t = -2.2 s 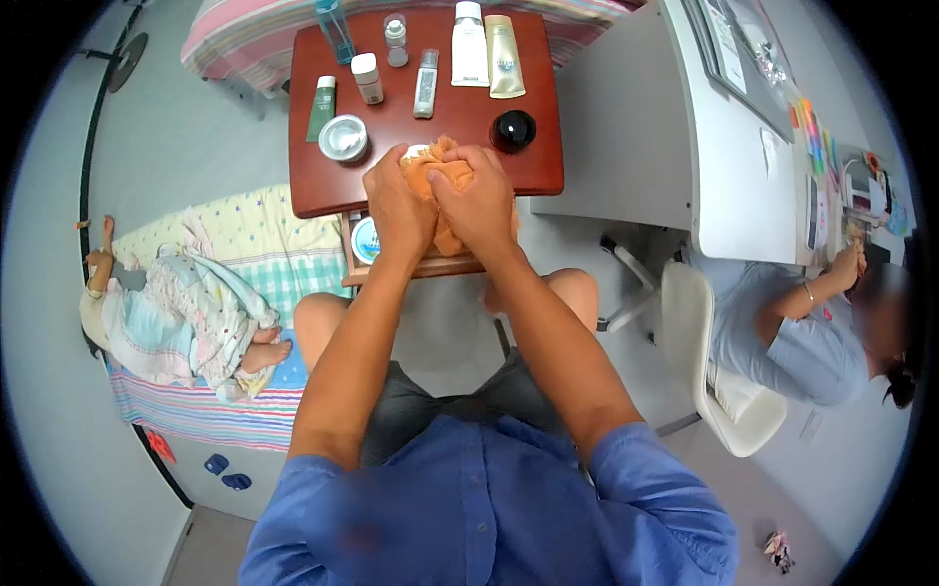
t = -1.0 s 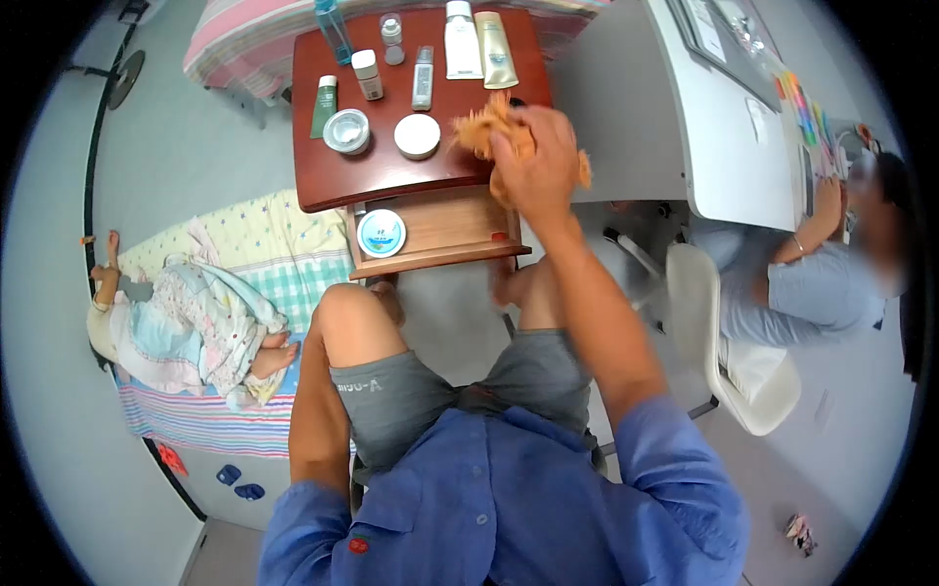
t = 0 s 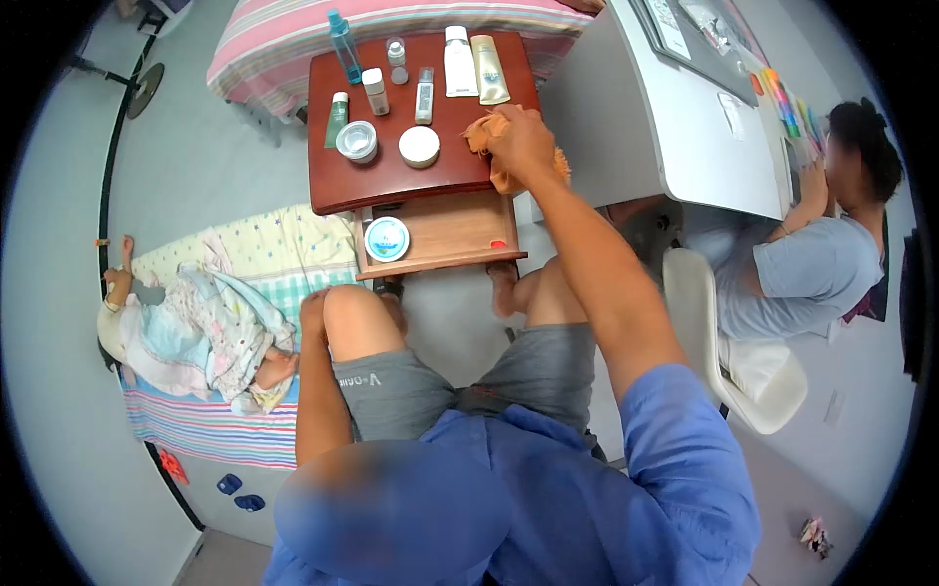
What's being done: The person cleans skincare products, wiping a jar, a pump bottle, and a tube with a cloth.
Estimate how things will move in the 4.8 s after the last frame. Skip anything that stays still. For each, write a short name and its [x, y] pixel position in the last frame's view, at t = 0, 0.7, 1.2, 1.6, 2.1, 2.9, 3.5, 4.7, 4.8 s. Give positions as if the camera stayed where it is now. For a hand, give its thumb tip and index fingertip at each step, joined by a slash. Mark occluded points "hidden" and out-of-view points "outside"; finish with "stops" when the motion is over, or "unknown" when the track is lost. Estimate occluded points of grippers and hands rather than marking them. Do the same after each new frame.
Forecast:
orange fringed cloth: [494, 142] [480, 294] [496, 353] [508, 367] [491, 367] [450, 390] [476, 398] [483, 389] [454, 404]
dark red jar with black lid: hidden [452, 290] [437, 352] [480, 407] [484, 419] [415, 345] [430, 396] [437, 389] [413, 379]
left hand: [337, 291]/[336, 296] [462, 283]/[442, 235] [396, 336]/[424, 294] [485, 402]/[468, 326] [477, 396]/[494, 359] [408, 344]/[403, 302] [438, 393]/[428, 321] [438, 386]/[433, 317] [423, 377]/[415, 314]
right hand: [496, 133]/[501, 105] [482, 269]/[482, 245] [506, 318]/[514, 284] [492, 353]/[487, 326] [469, 347]/[473, 310] [471, 388]/[469, 366] [454, 417]/[475, 383] [468, 395]/[491, 374] [444, 426]/[462, 411]

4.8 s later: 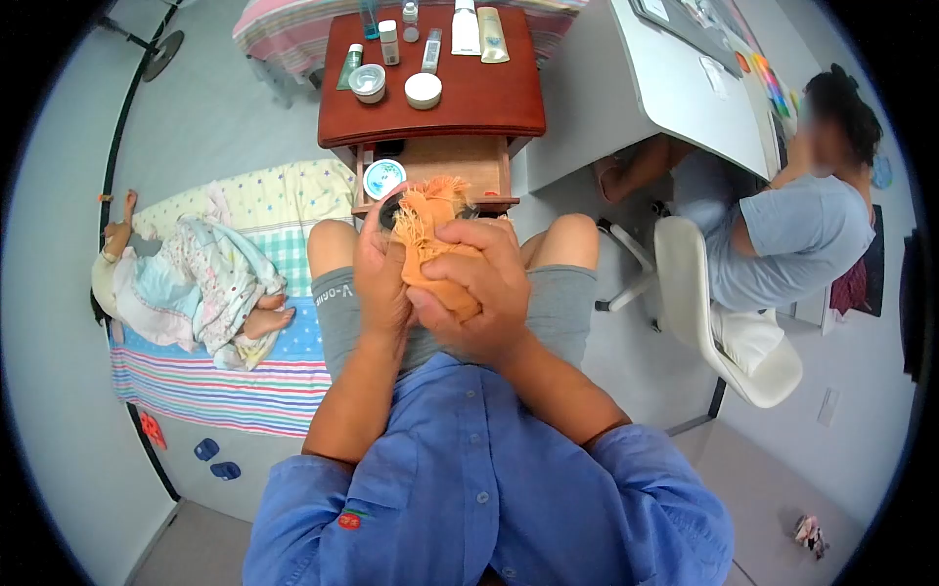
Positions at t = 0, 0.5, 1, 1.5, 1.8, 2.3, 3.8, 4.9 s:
orange fringed cloth: [433, 246] [419, 255] [411, 274] [426, 254] [481, 252] [469, 238] [494, 227] [452, 262]
dark red jar with black lid: [395, 217] [387, 221] [407, 216] [415, 224] [421, 229] [427, 234] [421, 231] [412, 220]
left hand: [405, 222]/[405, 183] [364, 217]/[403, 186] [385, 220]/[414, 194] [385, 214]/[407, 193] [389, 218]/[417, 187] [438, 243]/[421, 184] [386, 217]/[411, 186] [400, 215]/[427, 188]
right hand: [421, 277]/[441, 249] [412, 301]/[422, 273] [406, 313]/[406, 284] [417, 286]/[422, 255] [487, 229]/[501, 193] [462, 226]/[482, 189] [479, 223]/[509, 183] [451, 257]/[478, 220]

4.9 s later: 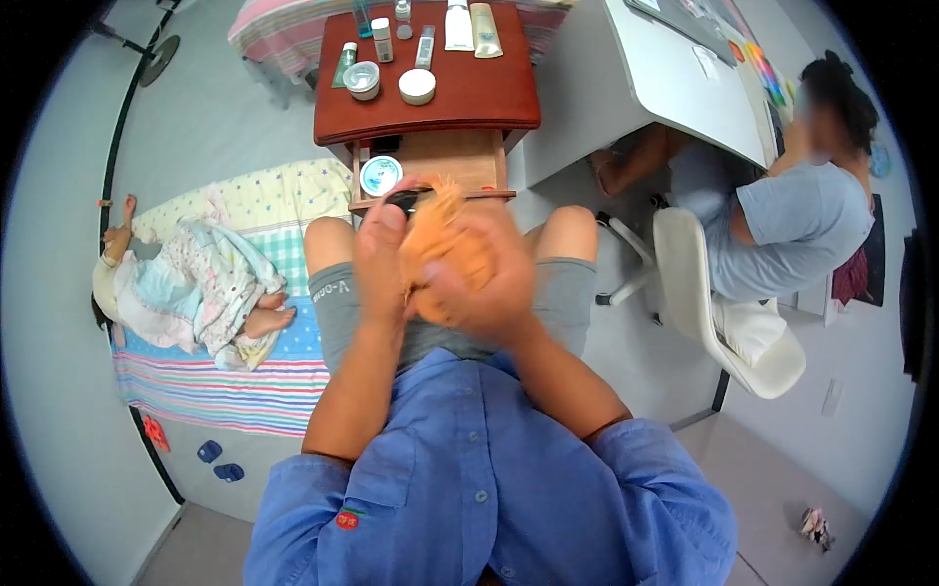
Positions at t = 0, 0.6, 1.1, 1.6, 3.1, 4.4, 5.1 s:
orange fringed cloth: [443, 249] [444, 237] [433, 253] [425, 242] [469, 251] [463, 236] [417, 277]
dark red jar with black lid: [403, 209] [399, 209] [396, 208] [392, 211] [425, 209] [414, 224] [379, 246]
left hand: [390, 204]/[418, 178] [450, 267]/[452, 202] [407, 213]/[395, 180] [376, 204]/[394, 173] [460, 227]/[399, 173] [430, 247]/[408, 191] [380, 247]/[403, 221]
right hand: [442, 244]/[469, 207] [437, 265]/[443, 226] [430, 267]/[441, 221] [429, 271]/[427, 238] [487, 206]/[454, 185] [463, 233]/[476, 195] [430, 305]/[425, 269]

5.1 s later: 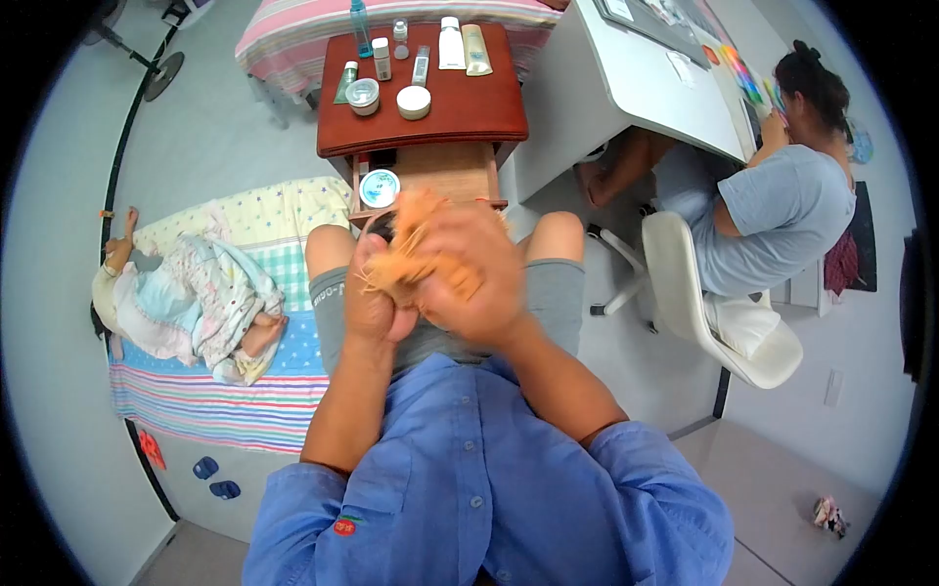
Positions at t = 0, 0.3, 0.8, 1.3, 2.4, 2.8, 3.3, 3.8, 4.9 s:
orange fringed cloth: [417, 246] [426, 274] [397, 272] [436, 328] [416, 460] [433, 490] [440, 476] [471, 528] [482, 462]
dark red jar with black lid: [381, 230] [389, 224] [402, 214] [407, 271] hidden hidden hidden hidden [423, 482]
left hand: [383, 229]/[403, 209] [464, 294]/[446, 232] [373, 229]/[408, 201] [404, 301]/[433, 253] [390, 421]/[424, 392] [400, 430]/[428, 400] [394, 402]/[427, 369] [428, 419]/[452, 382] [436, 515]/[407, 441]
right hand: [428, 275]/[423, 236] [454, 295]/[432, 275] [417, 278]/[416, 251] [454, 345]/[463, 325] [424, 442]/[440, 422] [430, 484]/[436, 494] [435, 475]/[433, 480] [455, 520]/[479, 537] [486, 454]/[491, 452]

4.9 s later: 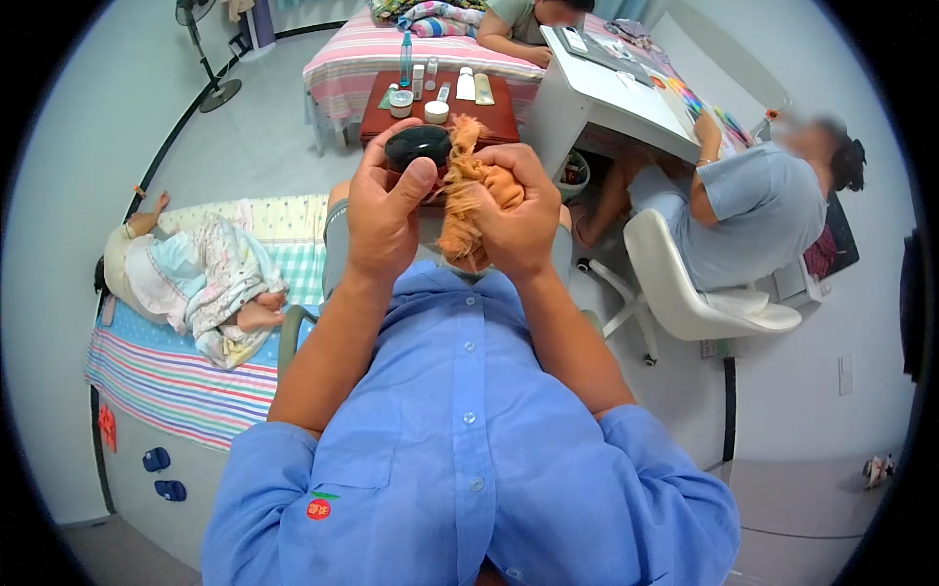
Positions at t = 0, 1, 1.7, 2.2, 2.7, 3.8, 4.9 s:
orange fringed cloth: [472, 198] [437, 190] [469, 181] [475, 180] [429, 180] [446, 177] [458, 178]
dark red jar with black lid: [418, 154] [399, 166] [440, 174] [438, 165] hidden hidden [413, 161]
left hand: [426, 155]/[417, 120] [365, 140]/[409, 132] [409, 143]/[454, 146] [421, 150]/[443, 141] [376, 144]/[427, 139] [433, 165]/[432, 151] [418, 160]/[433, 136]
right hand: [476, 181]/[481, 157] [441, 206]/[449, 186] [464, 157]/[487, 140] [477, 151]/[498, 143] [410, 205]/[441, 178] [423, 205]/[450, 156] [457, 178]/[477, 140]

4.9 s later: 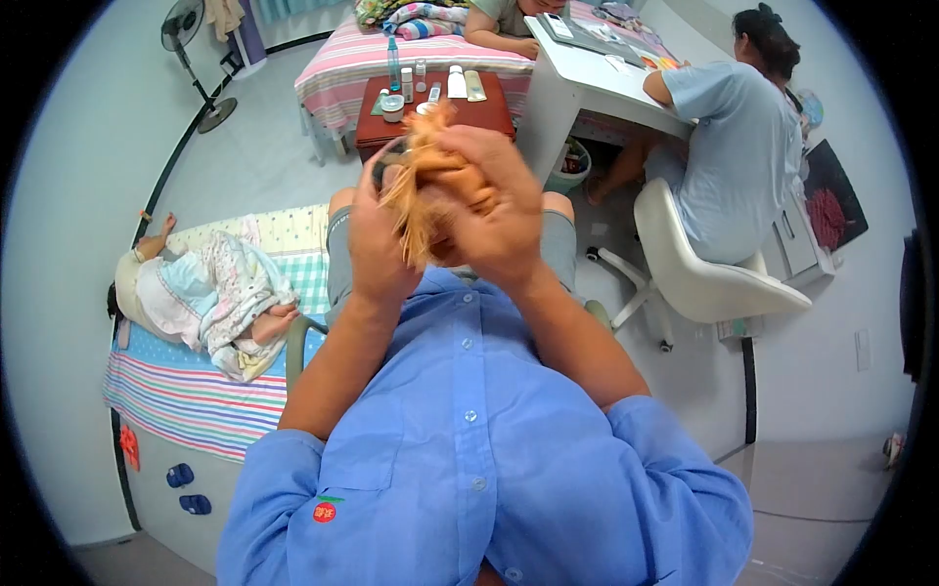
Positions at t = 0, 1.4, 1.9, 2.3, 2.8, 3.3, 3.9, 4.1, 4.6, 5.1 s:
orange fringed cloth: [437, 176] [482, 168] [458, 174] [420, 177] [456, 170] [471, 169] [451, 175] [417, 168] [438, 182] [446, 172]
dark red jar with black lid: [393, 164] [450, 177] [425, 180] [425, 177] [425, 173] [434, 169] [398, 159] [396, 160] [391, 161] [406, 161]
left hand: [397, 162]/[413, 137] [424, 158]/[459, 139] [415, 157]/[429, 137] [386, 161]/[400, 130] [404, 152]/[420, 135] [432, 162]/[439, 129] [410, 158]/[405, 125] [370, 147]/[409, 122] [402, 161]/[405, 132] [401, 170]/[413, 140]
right hand: [436, 176]/[452, 136] [481, 139]/[484, 127] [442, 178]/[457, 131] [417, 196]/[432, 137] [444, 181]/[455, 140] [469, 150]/[467, 130] [432, 192]/[449, 140] [403, 208]/[414, 145] [420, 191]/[437, 161] [424, 193]/[443, 160]

